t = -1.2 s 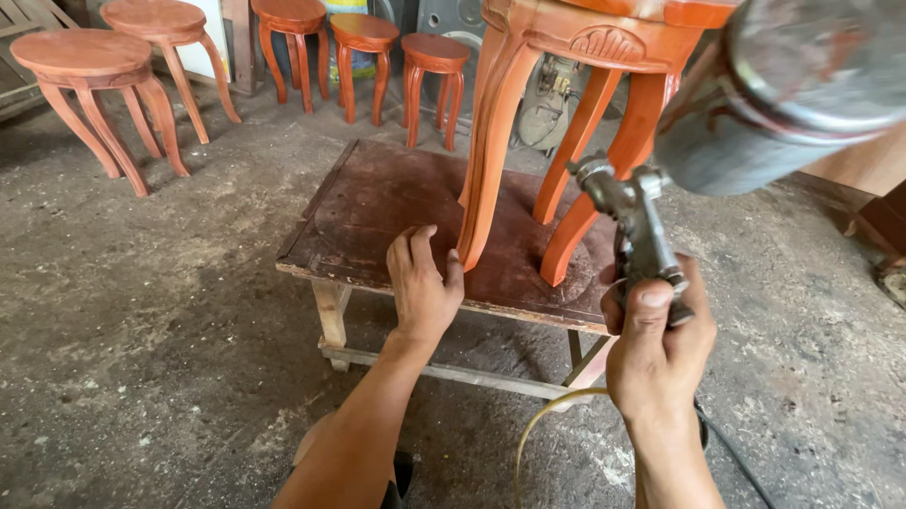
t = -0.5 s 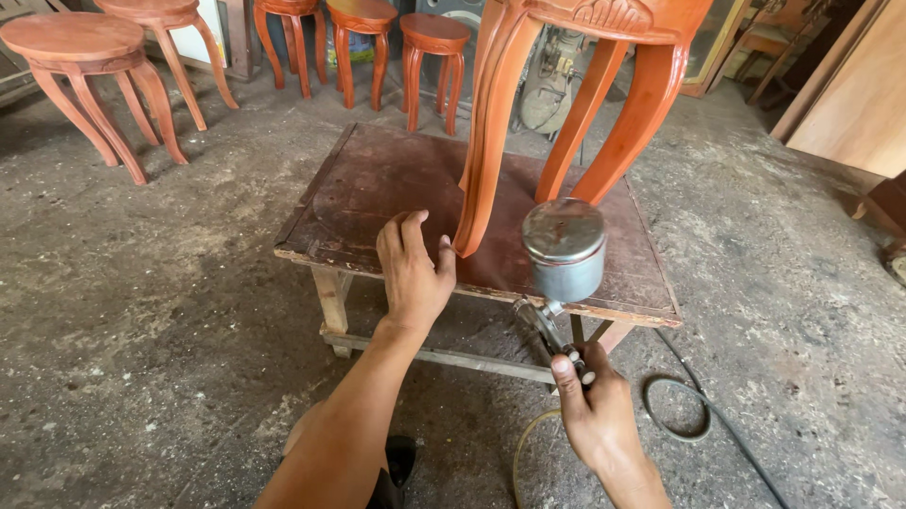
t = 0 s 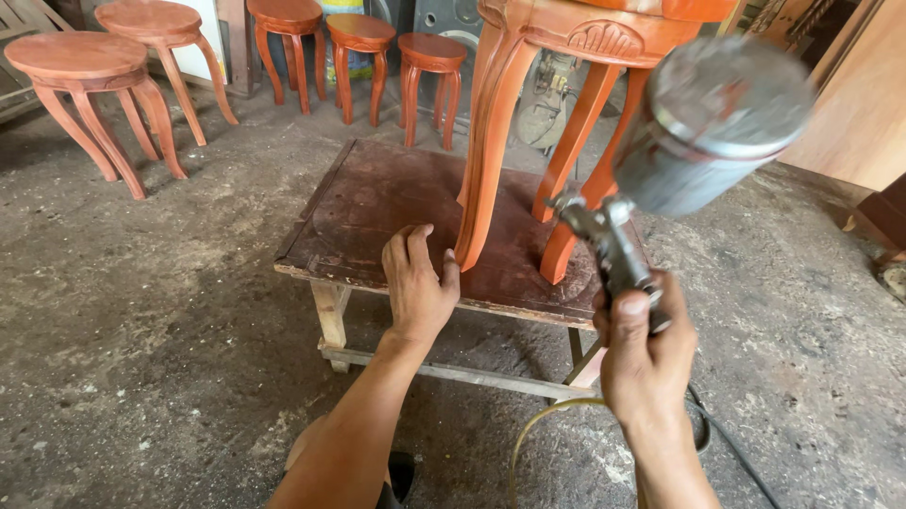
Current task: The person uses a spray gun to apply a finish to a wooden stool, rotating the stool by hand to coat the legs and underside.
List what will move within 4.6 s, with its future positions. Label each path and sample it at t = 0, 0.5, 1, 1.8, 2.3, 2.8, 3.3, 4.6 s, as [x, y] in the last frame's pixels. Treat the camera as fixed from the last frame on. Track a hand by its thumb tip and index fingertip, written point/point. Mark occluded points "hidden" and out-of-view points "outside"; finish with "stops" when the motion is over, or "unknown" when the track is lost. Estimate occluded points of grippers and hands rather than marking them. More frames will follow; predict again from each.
metal spray gun with paint cup and air hose: [630, 205] [602, 249] [570, 296] [607, 242] [547, 340] [562, 352] [543, 358] [584, 270]
left hand: [447, 253]/[428, 224] [446, 253]/[428, 222] [447, 252]/[428, 224] [444, 253]/[426, 226] [454, 259]/[438, 230] [455, 266]/[442, 235] [464, 268]/[453, 236] [463, 264]/[451, 234]
right hand: [632, 301]/[618, 299] [604, 325]/[601, 331] [569, 348]/[581, 351] [601, 310]/[595, 319] [533, 403]/[544, 378] [547, 411]/[556, 397] [533, 418]/[544, 403] [581, 319]/[566, 329]

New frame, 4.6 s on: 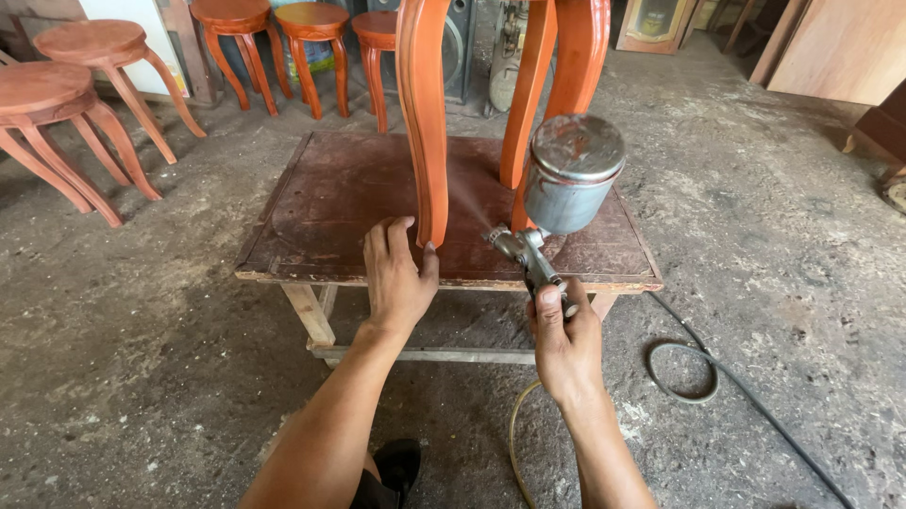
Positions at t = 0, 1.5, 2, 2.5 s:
metal spray gun with paint cup and air hose: [545, 233] [572, 193] [594, 196] [539, 324]
right hand: [545, 286]/[538, 298] [578, 269]/[566, 279] [600, 294]/[570, 294] [534, 383]/[525, 374]

